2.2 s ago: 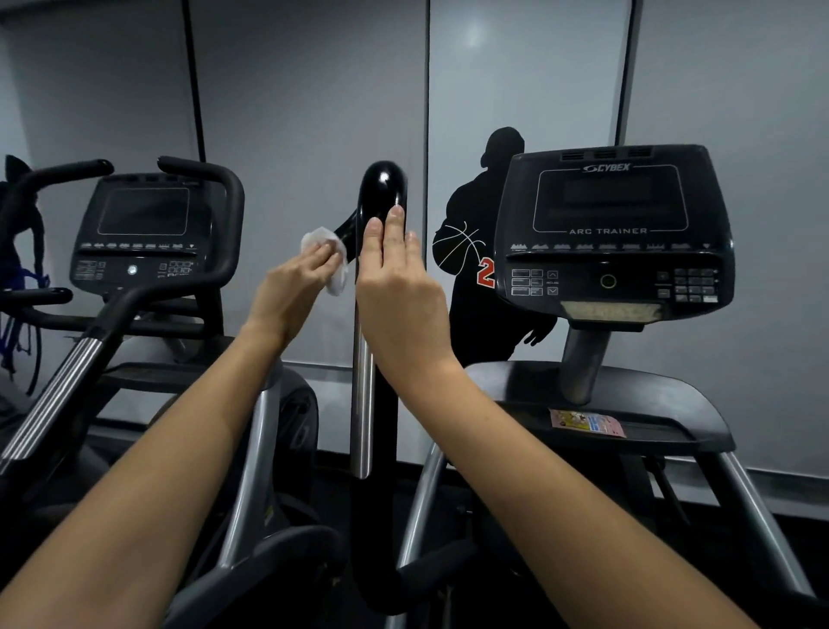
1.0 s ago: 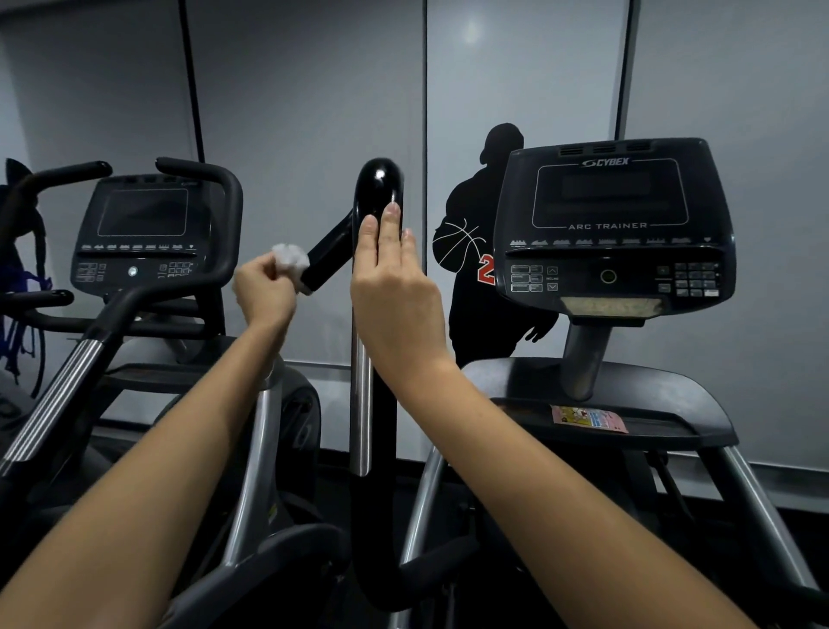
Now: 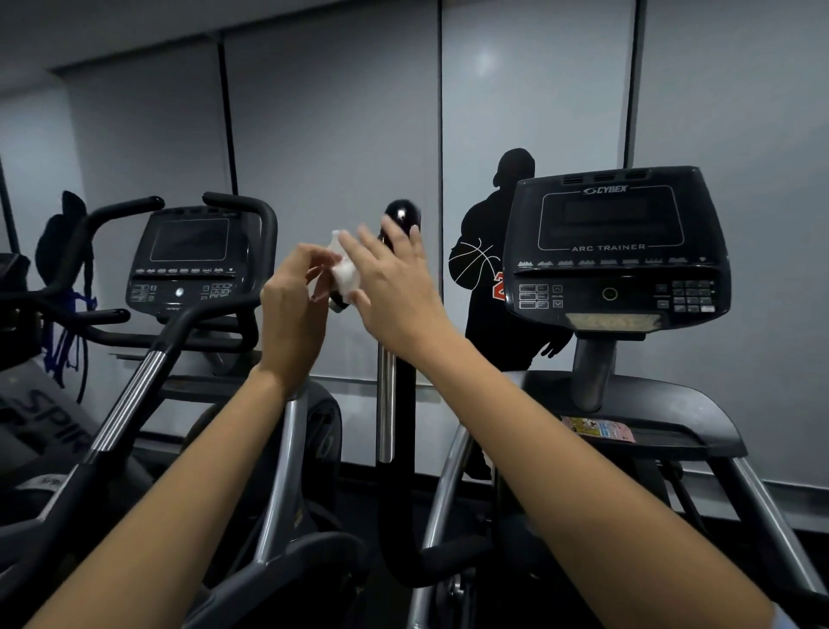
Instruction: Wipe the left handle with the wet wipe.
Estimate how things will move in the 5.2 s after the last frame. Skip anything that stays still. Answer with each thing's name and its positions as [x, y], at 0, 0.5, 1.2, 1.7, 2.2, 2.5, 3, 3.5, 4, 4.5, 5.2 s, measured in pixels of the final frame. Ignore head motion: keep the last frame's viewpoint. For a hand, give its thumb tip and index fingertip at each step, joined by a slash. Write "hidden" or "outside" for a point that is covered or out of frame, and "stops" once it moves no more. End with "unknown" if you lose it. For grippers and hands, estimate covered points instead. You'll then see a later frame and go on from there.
white wet wipe: [341, 268] [420, 190] [413, 197] [424, 208] [422, 206] [412, 204] [393, 200] [390, 207] [385, 221] [395, 250] [410, 293]
left hand: [332, 272]/[333, 262] [414, 283]/[382, 253] [411, 297]/[399, 262] [412, 301]/[399, 257] [412, 301]/[402, 257] [411, 301]/[399, 257] [415, 301]/[398, 266] [423, 318]/[400, 293] [422, 335]/[403, 343] [418, 342]/[404, 339] [417, 346]/[408, 343]
right hand: [358, 281]/[346, 226] [433, 189]/[423, 182] [420, 201]/[409, 197] [427, 212]/[417, 212] [415, 209]/[416, 215] [413, 216]/[406, 222] [412, 189]/[395, 189] [423, 220]/[405, 231] [406, 253]/[393, 236] [398, 244]/[390, 249] [426, 342]/[406, 300]

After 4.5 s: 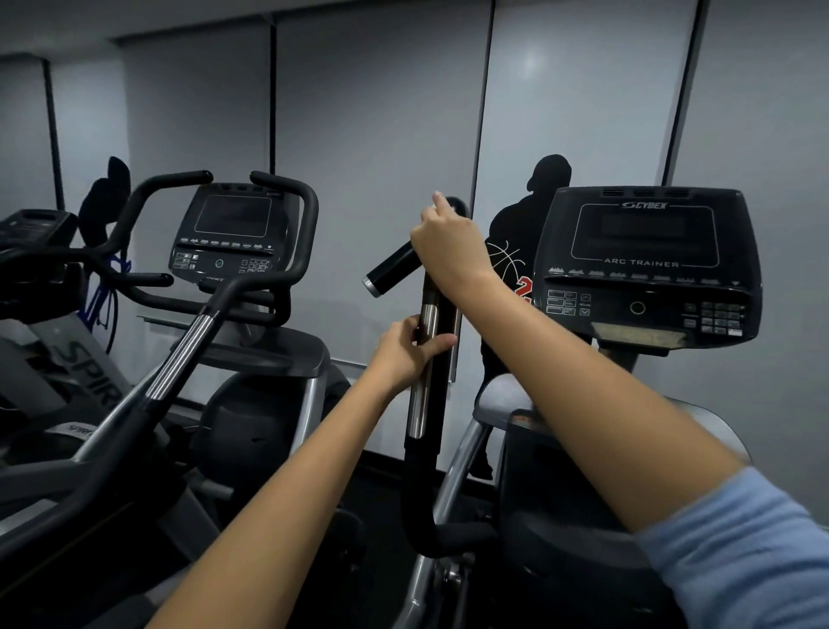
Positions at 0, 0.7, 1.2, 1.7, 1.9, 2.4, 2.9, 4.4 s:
white wet wipe: [444, 244] [454, 285] [469, 262] [469, 270] [481, 254] [443, 265] [431, 308] [419, 326]
left hand: [456, 331]/[441, 328] [456, 335]/[446, 331] [456, 334]/[445, 329] [456, 334]/[443, 326] [456, 334]/[443, 333] [448, 423]/[431, 397] [446, 422]/[428, 393] [438, 475]/[421, 455]
right hand: [447, 238]/[438, 242] [463, 332]/[449, 291] [464, 274]/[447, 270] [465, 287]/[449, 280] [498, 243]/[486, 250] [465, 302]/[448, 290] [455, 331]/[444, 331] [421, 380]/[429, 368]

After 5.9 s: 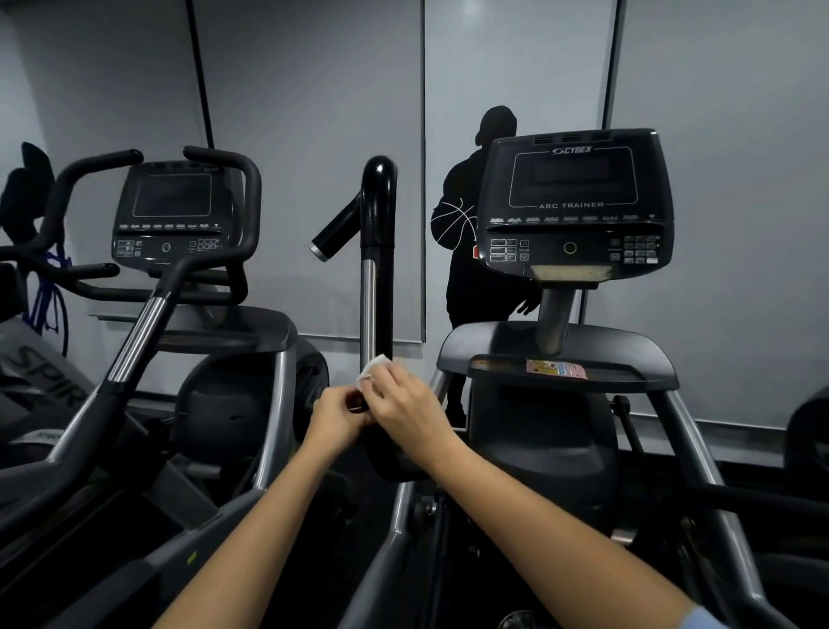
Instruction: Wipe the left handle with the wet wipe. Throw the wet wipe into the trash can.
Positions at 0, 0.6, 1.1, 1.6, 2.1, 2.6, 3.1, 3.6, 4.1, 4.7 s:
white wet wipe: [373, 370] [386, 313] [395, 267] [397, 330] [386, 347] [369, 379] [375, 395] [481, 467] [555, 527] [563, 567]
left hand: [380, 413]/[376, 412] [390, 411]/[380, 396] [390, 412]/[378, 393] [390, 412]/[379, 396] [391, 417]/[381, 400] [378, 420]/[377, 403] [383, 418]/[380, 412] [448, 460]/[446, 429] [553, 534]/[551, 519] [556, 570]/[556, 564]
right hand: [381, 386]/[372, 382] [401, 322]/[388, 308] [399, 276]/[388, 285] [395, 338]/[385, 352] [394, 355]/[384, 361] [386, 400]/[387, 353] [388, 447]/[380, 396] [497, 469]/[485, 459] [571, 530]/[556, 520] [571, 563]/[563, 560]

